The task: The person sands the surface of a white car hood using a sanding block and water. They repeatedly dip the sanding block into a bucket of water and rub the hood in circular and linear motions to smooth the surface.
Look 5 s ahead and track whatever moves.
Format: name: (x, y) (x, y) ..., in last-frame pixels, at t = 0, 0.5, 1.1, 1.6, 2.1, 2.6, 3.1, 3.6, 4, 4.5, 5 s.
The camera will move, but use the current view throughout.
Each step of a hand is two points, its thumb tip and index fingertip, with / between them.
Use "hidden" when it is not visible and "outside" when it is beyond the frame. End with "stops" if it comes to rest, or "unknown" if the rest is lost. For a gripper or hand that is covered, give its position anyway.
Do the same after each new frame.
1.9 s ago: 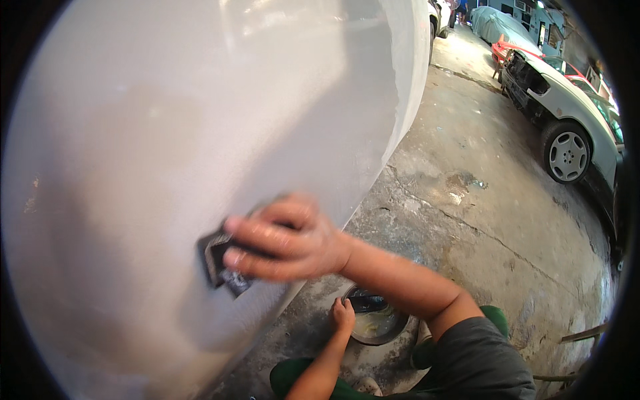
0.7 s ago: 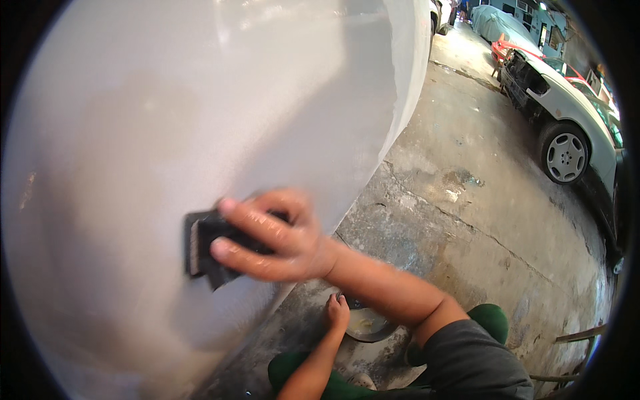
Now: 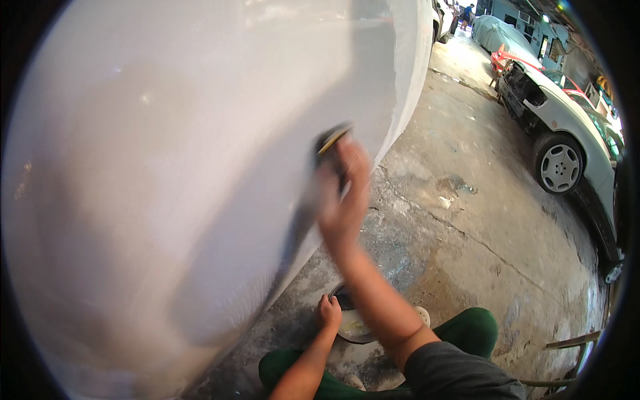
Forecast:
black sanding block with sandpaper: (331, 160) (252, 248) (339, 152) (344, 159) (322, 166) (288, 188) (345, 129) (355, 138) (344, 141) (369, 123) (368, 139)
round dark water basin: (355, 314) (365, 304) (359, 310) stops
right hand: (322, 178)/(339, 149) (279, 230)/(288, 199) (315, 178)/(334, 151) (321, 188)/(340, 161) (310, 184)/(335, 156) (281, 192)/(312, 151) (323, 142)/(352, 119) (331, 156)/(350, 133) (323, 169)/(334, 142) (345, 140)/(358, 118) (348, 154)/(362, 136)

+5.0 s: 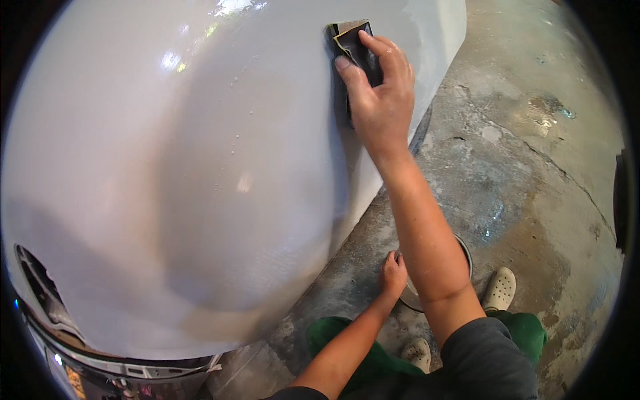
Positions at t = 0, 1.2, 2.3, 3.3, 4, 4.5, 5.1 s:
black sanding block with sandpaper: (356, 62) (273, 258) (279, 80) (475, 127) (467, 131) (455, 133) (453, 137)
left hand: (406, 263)/(405, 260) (405, 256)/(398, 252) (402, 260)/(385, 249) (279, 190)/(235, 129) (288, 169)/(268, 93) (268, 201)/(243, 127) (242, 251)/(212, 196)
right hand: (336, 92)/(343, 62) (283, 241)/(264, 238) (304, 112)/(293, 90) (482, 117)/(481, 108) (472, 121)/(473, 111) (462, 124)/(462, 114) (459, 125)/(462, 117)

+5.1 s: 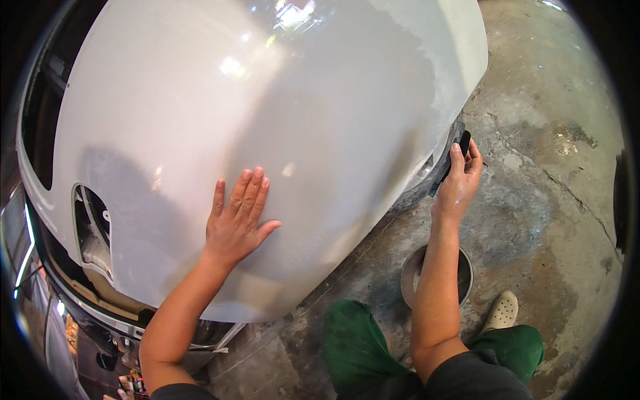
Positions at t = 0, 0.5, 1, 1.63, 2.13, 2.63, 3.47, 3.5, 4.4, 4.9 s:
black sanding block with sandpaper: (454, 155) (454, 155) (443, 208) (424, 224) (452, 225) (453, 234) (438, 232) (439, 232) (437, 228) (436, 252)
left hand: (278, 223)/(264, 177) (328, 163)/(317, 110) (429, 217)/(435, 211) (423, 223)/(425, 223) (435, 220)/(445, 221) (440, 226)/(446, 220) (445, 229)/(437, 230) (445, 229)/(439, 230) (424, 218)/(435, 211) (435, 256)/(431, 246)
right hand: (457, 145)/(465, 139) (454, 149)/(459, 142) (443, 214)/(449, 200) (433, 228)/(437, 200) (458, 228)/(463, 230) (462, 233)/(460, 232) (447, 247)/(456, 244) (447, 248)/(456, 245) (434, 245)/(449, 238) (443, 250)/(450, 233)

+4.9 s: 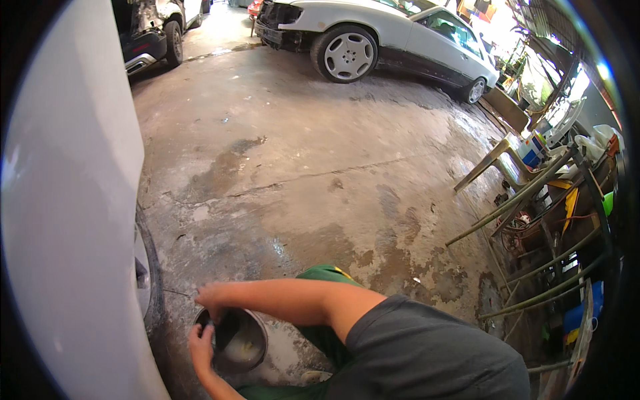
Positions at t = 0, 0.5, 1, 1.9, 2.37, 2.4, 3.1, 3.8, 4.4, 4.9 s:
black sanding block with sandpaper: (208, 325) (189, 335) (163, 348) hidden hidden hidden hidden hidden hidden hidden
round dark water basin: (232, 339) (227, 344) (206, 313) (200, 301) (200, 302) (200, 301) (199, 298) stops
left hand: (210, 328)/(202, 326) (256, 340)/(250, 338) (181, 347)/(162, 343) (42, 319)/(28, 287) (47, 331)/(34, 300) (50, 341)/(36, 311) unknown
right hand: (210, 318)/(201, 304) (203, 328)/(202, 327) (191, 285)/(186, 287) (189, 273)/(184, 273) (190, 273)/(184, 273) (190, 273)/(184, 273) (191, 268)/(187, 268) (192, 265)/(189, 265) unknown

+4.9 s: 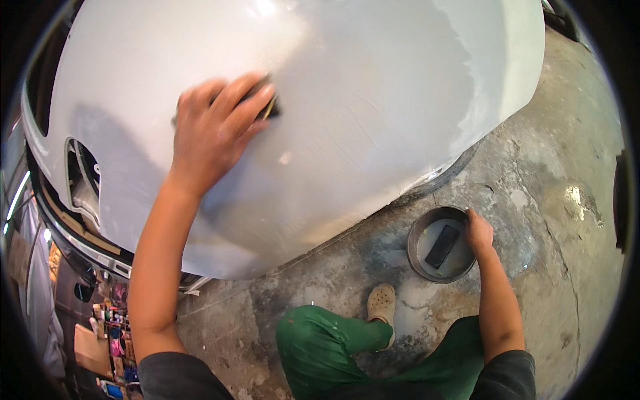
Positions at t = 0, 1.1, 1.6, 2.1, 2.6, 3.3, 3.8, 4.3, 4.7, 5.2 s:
black sanding block with sandpaper: (235, 106) (270, 128) (273, 122) (295, 86) (311, 63) (261, 142) (288, 139) (303, 138) (356, 70) (363, 82)
left hand: (248, 136)/(253, 106) (293, 143)/(297, 119) (292, 140)/(296, 113) (311, 113)/(328, 85) (318, 96)/(336, 68) (283, 147)/(298, 120) (314, 149)/(336, 123) (324, 146)/(347, 121) (372, 93)/(396, 69) (372, 105)/(396, 84)

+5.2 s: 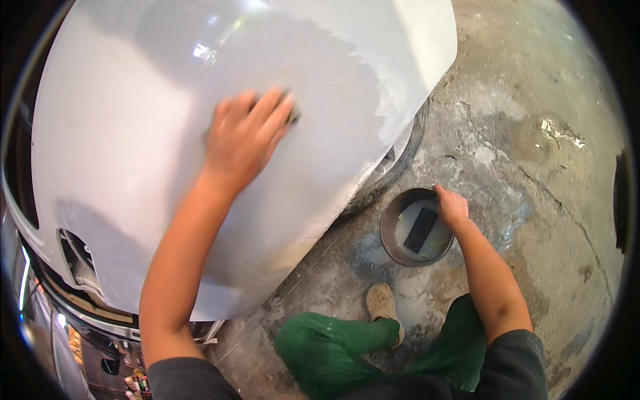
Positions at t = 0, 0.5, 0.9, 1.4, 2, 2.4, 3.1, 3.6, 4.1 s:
black sanding block with sandpaper: (260, 116) (248, 123) (261, 74) (233, 70) (199, 150) (209, 78) (183, 229) (188, 213) (235, 130)
left hand: (277, 132)/(287, 106) (269, 137)/(280, 110) (268, 106)/(279, 77) (245, 104)/(248, 74) (220, 154)/(216, 125) (225, 105)/(222, 74) (204, 221)/(193, 203) (209, 205)/(199, 184) (259, 135)/(263, 108)

